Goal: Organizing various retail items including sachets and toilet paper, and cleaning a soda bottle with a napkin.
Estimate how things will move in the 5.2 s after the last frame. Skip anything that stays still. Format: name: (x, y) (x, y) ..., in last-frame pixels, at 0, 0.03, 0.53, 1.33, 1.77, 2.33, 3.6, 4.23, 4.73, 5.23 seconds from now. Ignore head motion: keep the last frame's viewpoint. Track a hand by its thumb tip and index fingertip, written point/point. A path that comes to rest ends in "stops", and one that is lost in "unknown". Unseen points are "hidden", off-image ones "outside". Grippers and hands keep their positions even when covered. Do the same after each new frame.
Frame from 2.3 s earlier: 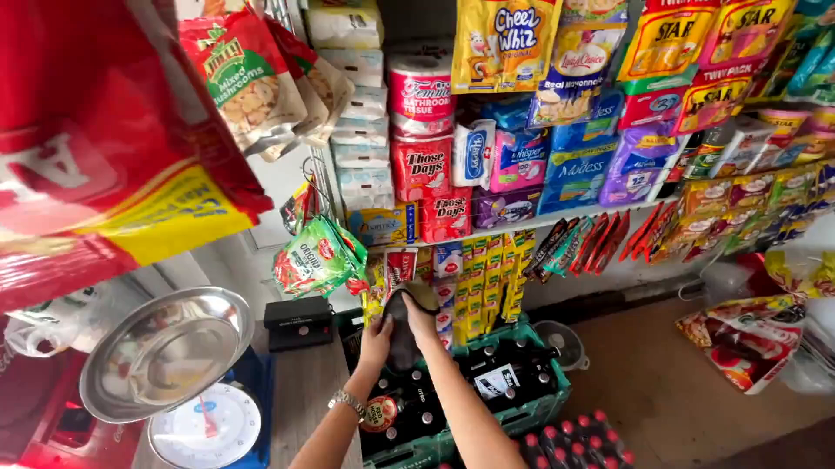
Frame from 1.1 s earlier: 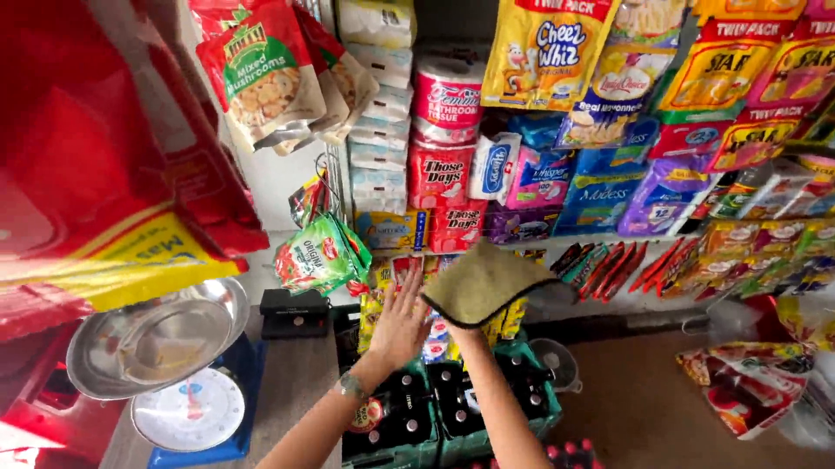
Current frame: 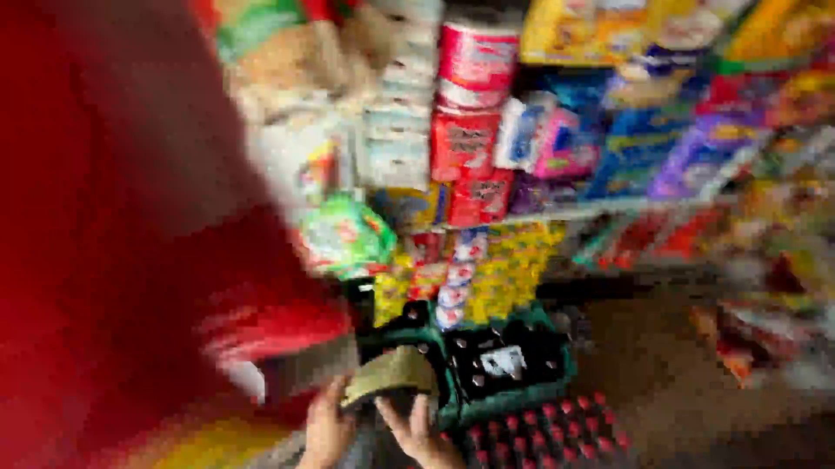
right hand: (378, 407)/(409, 400) (393, 402)/(421, 390) (517, 438)/(526, 427) outside outside outside outside outside outside outside

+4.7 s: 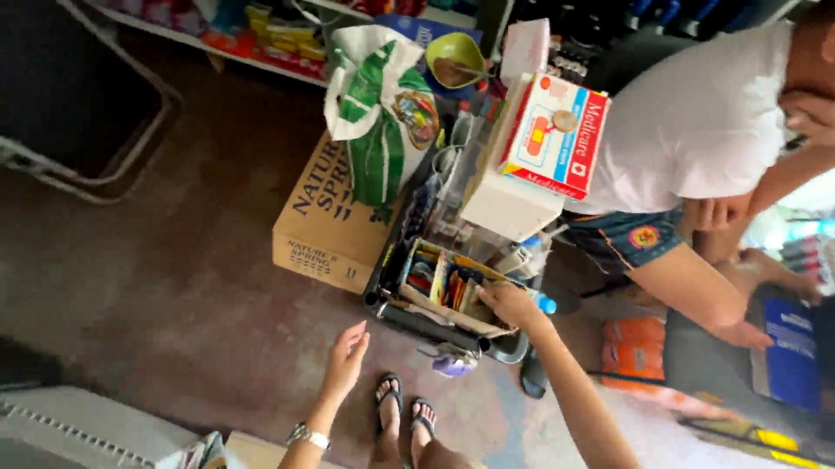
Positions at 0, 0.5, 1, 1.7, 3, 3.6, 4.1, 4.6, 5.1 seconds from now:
left hand: (367, 335)/(365, 322) (371, 353)/(373, 339) (274, 332)/(281, 322) (296, 308)/(307, 300) (450, 282)/(454, 274) (457, 282)/(457, 269) (457, 279)/(450, 255) (450, 283)/(445, 272) (483, 293)/(484, 286)
right hand: (478, 287)/(485, 280) (474, 306)/(493, 285) (481, 301)/(483, 305) (377, 281)/(378, 292) (462, 293)/(468, 296) (477, 280)/(469, 270) (480, 304)/(481, 308) (514, 303)/(513, 301) (569, 406)/(563, 406)

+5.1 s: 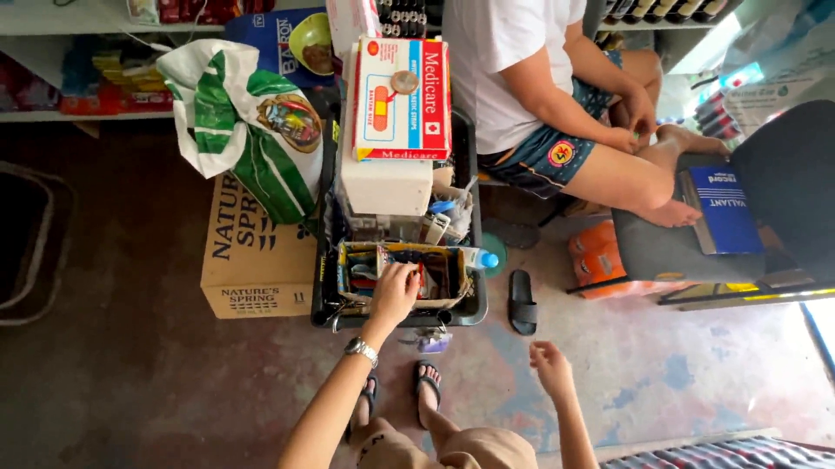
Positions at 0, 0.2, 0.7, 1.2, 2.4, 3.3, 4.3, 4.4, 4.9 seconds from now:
left hand: (418, 274)/(418, 266) (443, 281)/(450, 282) (429, 282)/(440, 279) (352, 383)/(360, 368) (202, 391)/(213, 375) outside/(67, 304) outside/(510, 410) (360, 387)/(408, 329) outside
right hand: (533, 344)/(530, 344) (519, 365)/(519, 362) (524, 361)/(524, 357) (455, 252)/(453, 232) (473, 253)/(476, 241) (247, 307)/(154, 295) (433, 410)/(445, 357) (379, 410)/(386, 351) outside

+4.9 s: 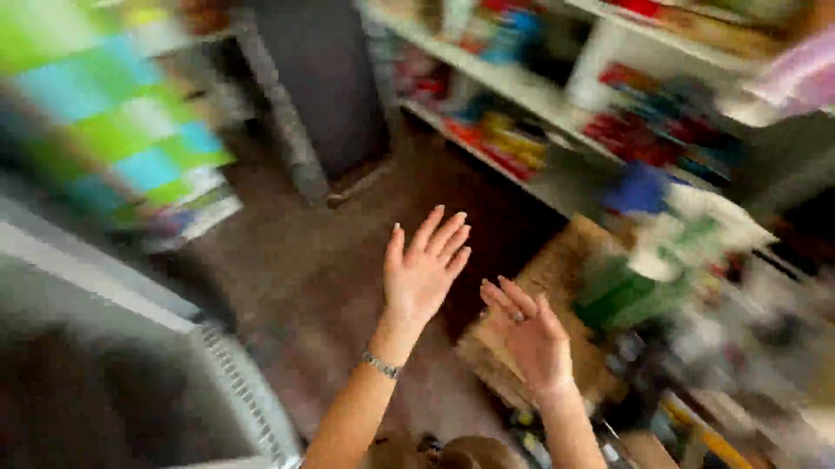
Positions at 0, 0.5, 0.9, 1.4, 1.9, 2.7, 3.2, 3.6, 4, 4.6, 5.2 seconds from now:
left hand: (401, 226)/(442, 208) (213, 167)/(256, 142) (116, 110)/(149, 99) (85, 51)/(108, 47) outside outside outside outside outside outside outside
right hand: (542, 296)/(502, 281) (373, 155)/(338, 161) (305, 77)/(301, 78) (218, 20)/(215, 18) outside outside outside outside outside outside outside

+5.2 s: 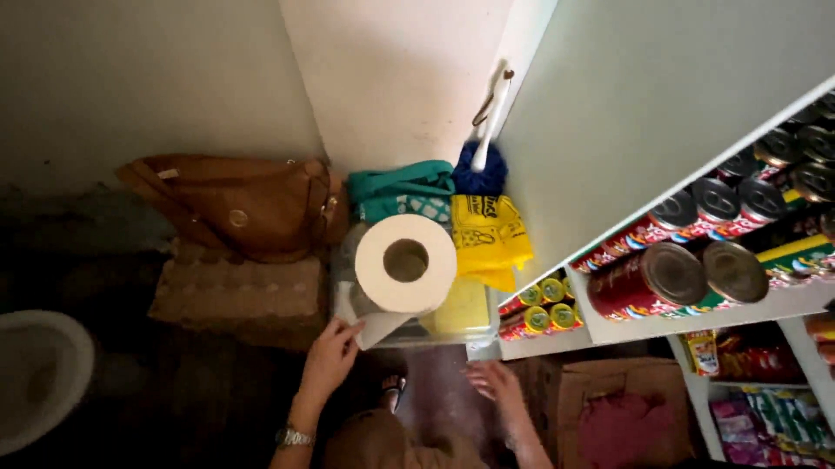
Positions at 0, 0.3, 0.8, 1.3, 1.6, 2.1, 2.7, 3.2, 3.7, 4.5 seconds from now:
large white toilet paper roll: (406, 264) (406, 264) (406, 264) (404, 268) (390, 266) (386, 277) (371, 269) stops
strip of white toilet paper: (368, 324) (373, 344) (435, 335) (484, 329) (477, 310) (495, 337) (497, 341) (446, 344) (434, 315) (455, 323)
left hand: (355, 341)/(367, 324) (390, 371)/(365, 358) (436, 362)/(432, 355) (445, 324)/(434, 298) (411, 318)/(414, 271) (414, 326)/(417, 277) (387, 329)/(395, 265) (395, 310)/(406, 260) (386, 318)/(397, 260) (390, 322)/(404, 267)
right hand: (481, 364)/(469, 365) (437, 368)/(430, 374) (436, 353)/(443, 336) (496, 304)/(500, 296) (492, 310)/(494, 309) (518, 321)/(515, 318) (523, 350)/(527, 345) (420, 292)/(431, 269) (441, 306)/(446, 297) (419, 254)/(425, 218)

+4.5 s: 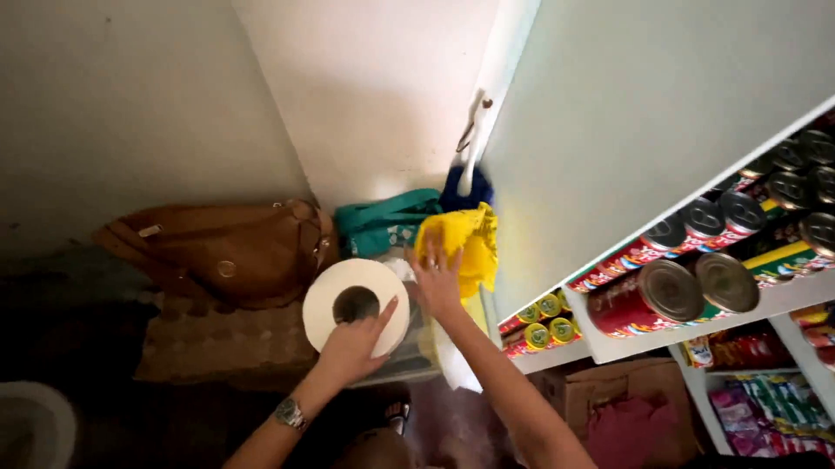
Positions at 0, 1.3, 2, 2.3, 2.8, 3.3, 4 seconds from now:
large white toilet paper roll: (356, 307) (401, 324) hidden hidden hidden hidden hidden
strip of white toilet paper: (451, 352) outside outside outside hidden hidden hidden
left hand: (386, 360)/(395, 301) outside/(630, 459) outside outside unknown
right hand: (408, 284)/(412, 248) outside outside outside unknown

